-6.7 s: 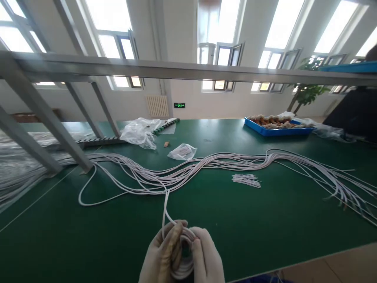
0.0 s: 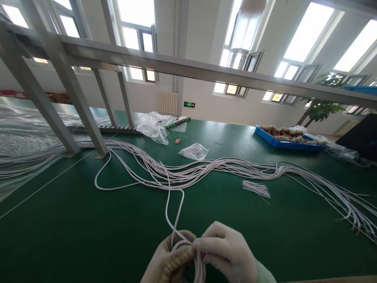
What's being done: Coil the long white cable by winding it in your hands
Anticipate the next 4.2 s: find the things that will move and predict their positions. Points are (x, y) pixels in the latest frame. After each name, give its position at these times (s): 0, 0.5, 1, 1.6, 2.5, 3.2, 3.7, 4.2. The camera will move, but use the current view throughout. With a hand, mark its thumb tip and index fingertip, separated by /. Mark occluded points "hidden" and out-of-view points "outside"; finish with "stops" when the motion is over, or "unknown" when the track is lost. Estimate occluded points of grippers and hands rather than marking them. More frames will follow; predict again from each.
long white cable: (190, 259) (192, 262) (195, 251) (195, 255) (190, 254) (189, 249) (188, 247) (187, 236)
white twist tie: (199, 250) (202, 256) (203, 235) (203, 239) (202, 239) (200, 230) (197, 229) hidden
right hand: (202, 258)/(194, 248) (203, 259)/(208, 266) (201, 232)/(208, 247) (202, 241)/(207, 252) (208, 234)/(202, 237) (210, 222)/(202, 230) (194, 240)/(196, 227) (197, 252)/(192, 240)

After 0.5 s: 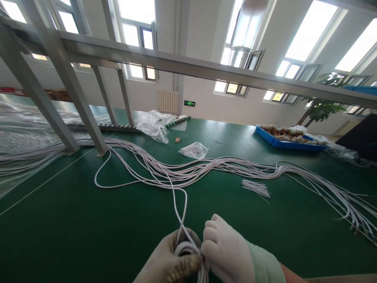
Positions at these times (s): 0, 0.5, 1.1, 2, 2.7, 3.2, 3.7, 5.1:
long white cable: (191, 259) (195, 249) (195, 253) (190, 252) (188, 247) (187, 245) (187, 234) hidden
white twist tie: (201, 254) (202, 233) (203, 237) (202, 237) (200, 229) (197, 227) hidden hidden
left hand: (202, 248)/(200, 244) (206, 241)/(199, 237) (204, 248)/(203, 244) (200, 236)/(196, 230) (196, 224)/(193, 222) (188, 220)/(189, 217) (176, 243)/(180, 226) unknown
right hand: (202, 257)/(208, 264) (200, 230)/(207, 245) (202, 239)/(206, 250) (207, 232)/(202, 235) (209, 220)/(201, 228) (194, 238)/(196, 225) (196, 250)/(192, 238) unknown

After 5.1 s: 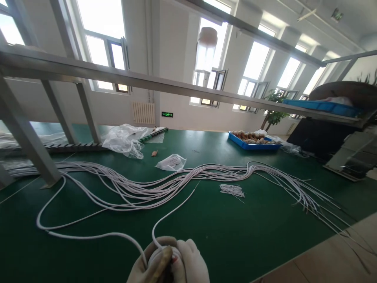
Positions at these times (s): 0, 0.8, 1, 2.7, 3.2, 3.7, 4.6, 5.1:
long white cable: hidden hidden (165, 269) outside (170, 272) (168, 280) outside outside
white twist tie: hidden hidden hidden hidden (180, 231) (177, 234) (177, 257) (177, 265)

